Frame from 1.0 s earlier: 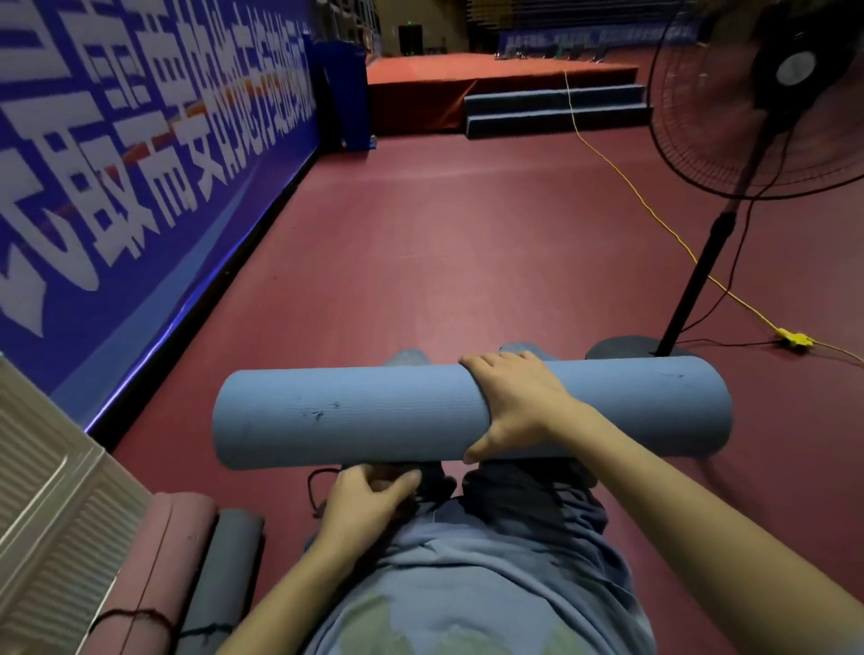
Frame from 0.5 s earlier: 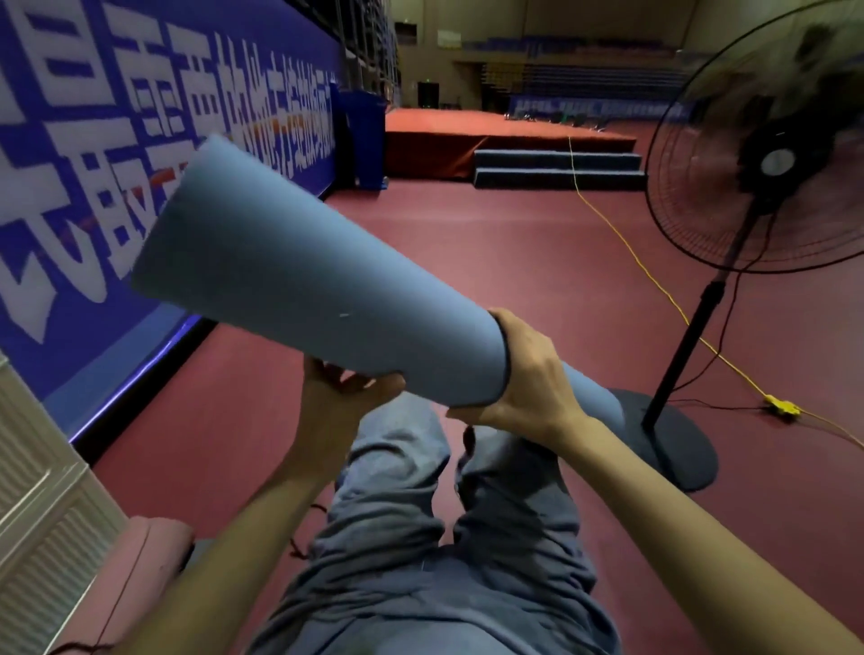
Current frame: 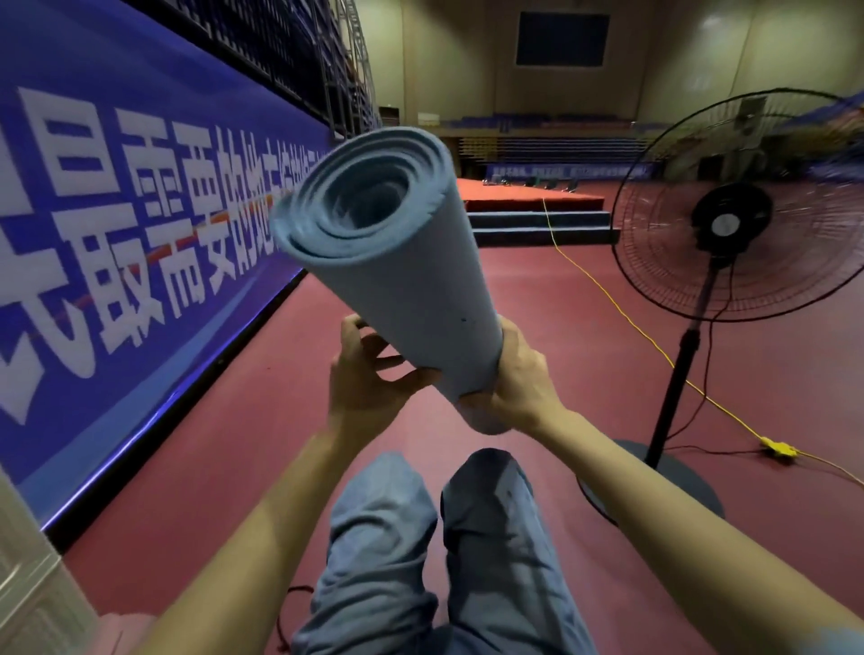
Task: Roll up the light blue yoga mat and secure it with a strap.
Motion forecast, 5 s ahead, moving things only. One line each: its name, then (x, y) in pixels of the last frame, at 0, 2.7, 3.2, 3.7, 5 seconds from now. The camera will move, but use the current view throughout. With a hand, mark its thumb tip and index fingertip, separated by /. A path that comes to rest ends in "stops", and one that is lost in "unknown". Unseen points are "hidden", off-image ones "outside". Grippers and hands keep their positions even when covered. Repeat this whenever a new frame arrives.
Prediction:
light blue yoga mat: (419, 290) hidden hidden (388, 391) (425, 372)
black elastic strap: (289, 614) (302, 639) (296, 599) (349, 403) (438, 484)
left hand: (438, 380)/(391, 331) (317, 628)/(307, 630) (311, 570)/(304, 577) (348, 396)/(352, 407) (418, 422)/(383, 432)

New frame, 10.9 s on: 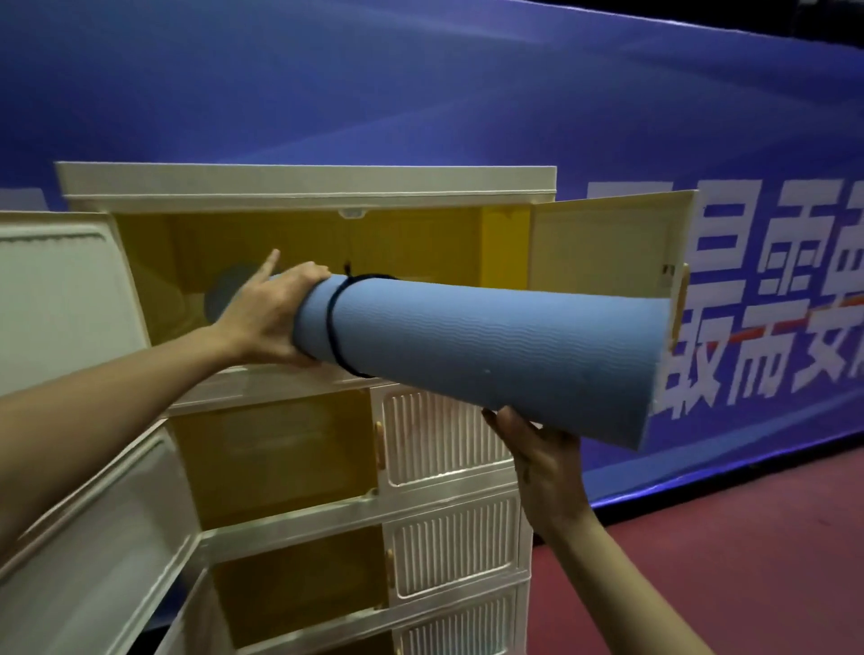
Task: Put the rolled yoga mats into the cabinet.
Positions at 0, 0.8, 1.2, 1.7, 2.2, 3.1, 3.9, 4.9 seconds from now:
light blue yoga mat: (432, 344) (340, 302) (337, 322) (345, 326) (358, 325) (322, 322) (355, 308) (355, 308)
black elastic strap: (337, 324) (337, 295) (349, 309) (348, 313) (348, 316) hidden (334, 318) hidden
cream ribbed cabinet door: (610, 257) (610, 257) (610, 257) (610, 257) (610, 257) (610, 257) (520, 273) (463, 285)
cream ribbed cabinet door: (61, 304) (61, 304) (61, 304) (61, 304) (61, 304) (61, 304) (61, 304) (253, 308)
left hand: (328, 364)/(334, 274) (302, 326)/(286, 304) (308, 344)/(284, 320) (319, 321)/(283, 330) (313, 341)/(306, 296) (421, 325)/(412, 294) (245, 322)/(181, 280) (307, 354)/(288, 266)
right hand: (501, 408)/(512, 376) (460, 330)/(484, 290) (435, 326)/(432, 275) (431, 329)/(412, 283) (448, 331)/(418, 283) (422, 279)/(420, 246) (479, 296)/(510, 276) (421, 337)/(415, 253)

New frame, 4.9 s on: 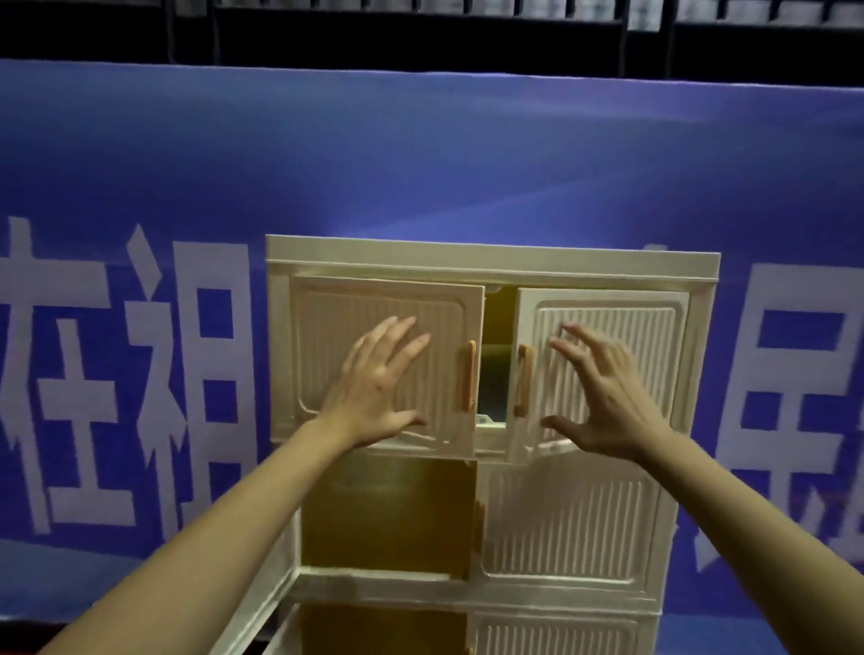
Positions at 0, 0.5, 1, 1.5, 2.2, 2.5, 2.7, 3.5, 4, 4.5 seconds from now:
pink rolled yoga mat: hidden hidden outside outside outside outside outside outside (484, 621) (450, 555)
cream ribbed cabinet door: (598, 375) (585, 354) stops
cream ribbed cabinet door: (385, 365) (387, 346) (380, 343) stops
cream ribbed cabinet door: (567, 524) (567, 524) (564, 517) (611, 568) (752, 620) stops
left hand: (427, 420)/(425, 335) (427, 382)/(425, 329) (497, 534)/(468, 487) (550, 629)/(559, 621) outside outside outside outside/(449, 607) outside/(407, 574) (417, 614)/(413, 519)
right hand: (544, 423)/(549, 336) (528, 395)/(526, 332) outside outside outside outside outside outside/(501, 572) (578, 605)/(543, 535) (549, 560)/(542, 488)

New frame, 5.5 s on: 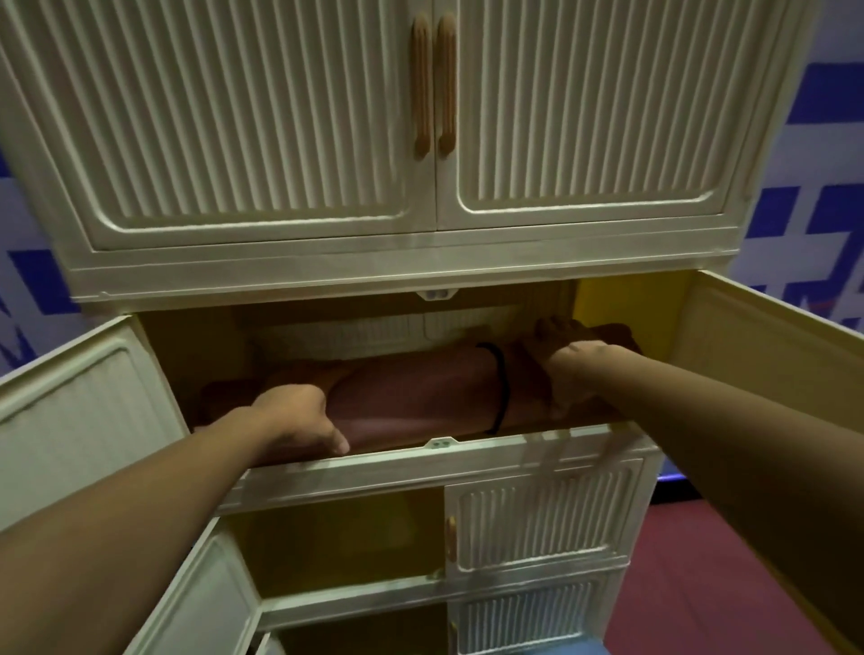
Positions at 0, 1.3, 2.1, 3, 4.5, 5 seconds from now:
pink rolled yoga mat: (425, 394) (435, 429) (435, 429) hidden hidden hidden
cream ribbed cabinet door: (776, 365) (755, 435) (648, 432) (566, 359) stops
cream ribbed cabinet door: (81, 425) (81, 425) (235, 467) (285, 385) (270, 357) (270, 357)
cream ribbed cabinet door: (544, 516) (544, 516) (544, 516) (544, 516) (636, 611) (749, 614)
left hand: (353, 448)/(309, 436) (437, 591)/(411, 512) (169, 636)/(180, 504) (414, 425)/(359, 378) outside outside
right hand: (550, 416)/(523, 344) outside (675, 521)/(704, 399) (458, 399)/(530, 342) outside outside

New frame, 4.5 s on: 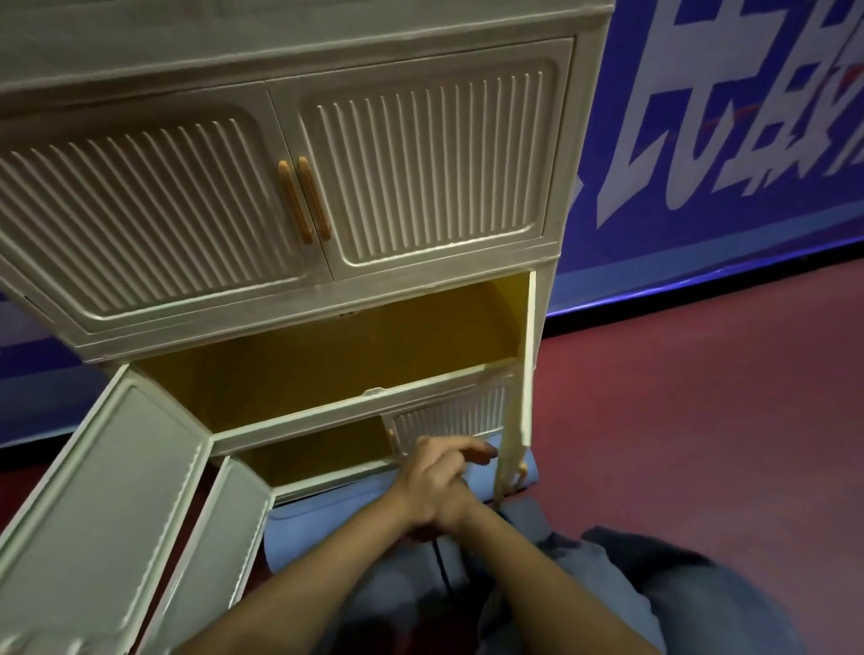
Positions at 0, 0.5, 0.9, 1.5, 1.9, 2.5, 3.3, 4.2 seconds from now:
gray rolled yoga mat: (405, 583) (405, 583) (399, 584) (388, 583) (391, 586) (393, 513) (343, 423) (367, 367)
cream ribbed cabinet door: (517, 392) (607, 382) stops
left hand: (458, 460)/(492, 454) (447, 562)/(422, 514) (454, 606)/(433, 515) (452, 580)/(424, 511) (445, 605)/(422, 515) (398, 542)/(368, 490) (371, 433)/(315, 361) (347, 388)/(326, 374)
right hand: (455, 508)/(449, 514) (514, 475)/(540, 432) (560, 496)/(573, 456) (496, 466)/(511, 417) (532, 507)/(536, 461) (402, 505)/(365, 460) (404, 419)/(371, 361) (424, 362)/(425, 358)

